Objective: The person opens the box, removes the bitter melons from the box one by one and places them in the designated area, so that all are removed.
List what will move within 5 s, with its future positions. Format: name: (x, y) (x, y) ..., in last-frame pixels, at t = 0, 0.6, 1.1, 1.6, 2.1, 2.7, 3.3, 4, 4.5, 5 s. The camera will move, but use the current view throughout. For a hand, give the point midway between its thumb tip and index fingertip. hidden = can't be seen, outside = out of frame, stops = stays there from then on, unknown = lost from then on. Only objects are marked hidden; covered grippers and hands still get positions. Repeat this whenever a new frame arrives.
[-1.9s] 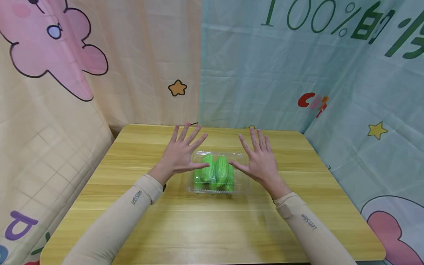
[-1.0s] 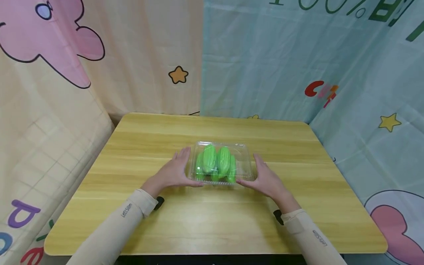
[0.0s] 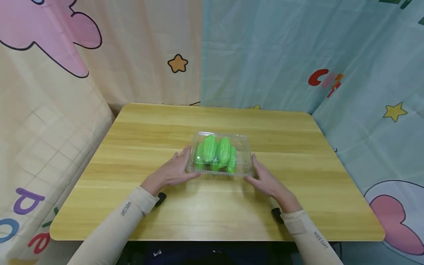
clear plastic clamshell box: (221, 155) (222, 153) (222, 154) (223, 154) (224, 145) (223, 147) (224, 154) (222, 154) (221, 148) (221, 148)
left hand: (194, 159) (192, 157) (192, 159) (191, 149) (194, 125) (197, 119) (196, 128) (198, 137) (198, 151) (194, 158)
right hand: (248, 165) (249, 161) (250, 163) (254, 153) (256, 130) (251, 127) (248, 133) (240, 141) stops

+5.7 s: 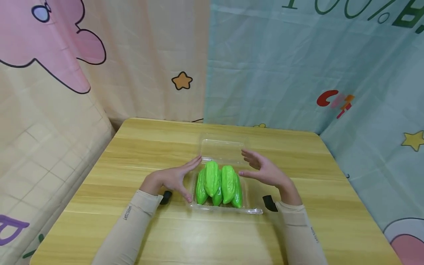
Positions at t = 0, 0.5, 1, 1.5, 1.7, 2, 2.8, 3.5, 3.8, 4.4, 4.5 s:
green bitter melon: (228, 183) (228, 183) (228, 183) (228, 183) (229, 180) (230, 179) (255, 164) (296, 171) (302, 173) stops
right hand: (240, 161) (235, 165) (230, 170) (223, 173) (223, 174) (225, 173) (253, 159) (295, 166) (302, 170) (307, 168) unknown

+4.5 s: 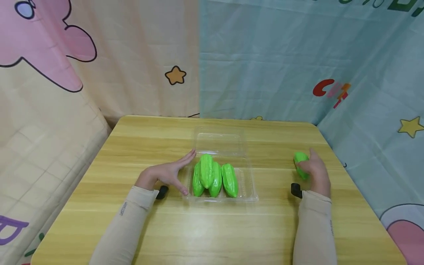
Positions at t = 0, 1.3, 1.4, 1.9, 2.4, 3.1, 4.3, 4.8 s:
green bitter melon: (230, 180) (230, 180) (230, 180) (230, 180) (230, 180) (223, 180) (230, 160) (238, 157)

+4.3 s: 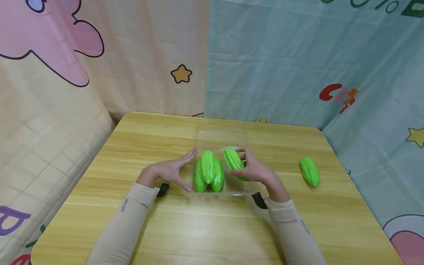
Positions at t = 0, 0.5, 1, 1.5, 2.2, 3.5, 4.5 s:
green bitter melon: (235, 163) (244, 159) (268, 153) (288, 155) (292, 163) (291, 166) (292, 167)
right hand: (232, 162) (242, 156) (266, 148) (286, 152) (292, 164) (293, 160) (257, 146)

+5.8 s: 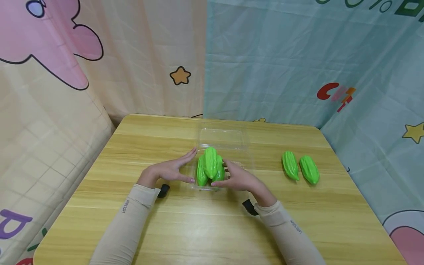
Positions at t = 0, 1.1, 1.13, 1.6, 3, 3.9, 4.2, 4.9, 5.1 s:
green bitter melon: (219, 170) (227, 169) (227, 169) (236, 160) (280, 157) (281, 160) stops
green bitter melon: (211, 163) (211, 163) (211, 163) (211, 163) (211, 163) (211, 163) (211, 163) (211, 163) (217, 170)
right hand: (213, 172) (226, 168) (226, 167) (236, 159) (282, 157) (282, 158) (271, 148) (220, 168) (215, 173)

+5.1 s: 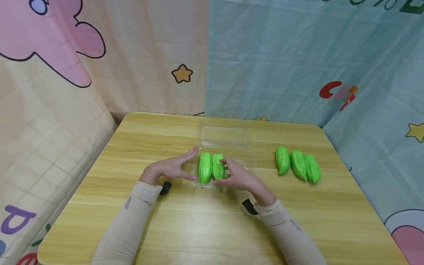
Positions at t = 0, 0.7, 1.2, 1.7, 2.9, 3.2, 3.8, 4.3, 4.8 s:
green bitter melon: (219, 168) (224, 164) (226, 159) (245, 147) (272, 156) stops
right hand: (216, 171) (223, 167) (226, 161) (246, 150) (274, 157) (272, 158) (267, 147) (246, 144) (225, 155)

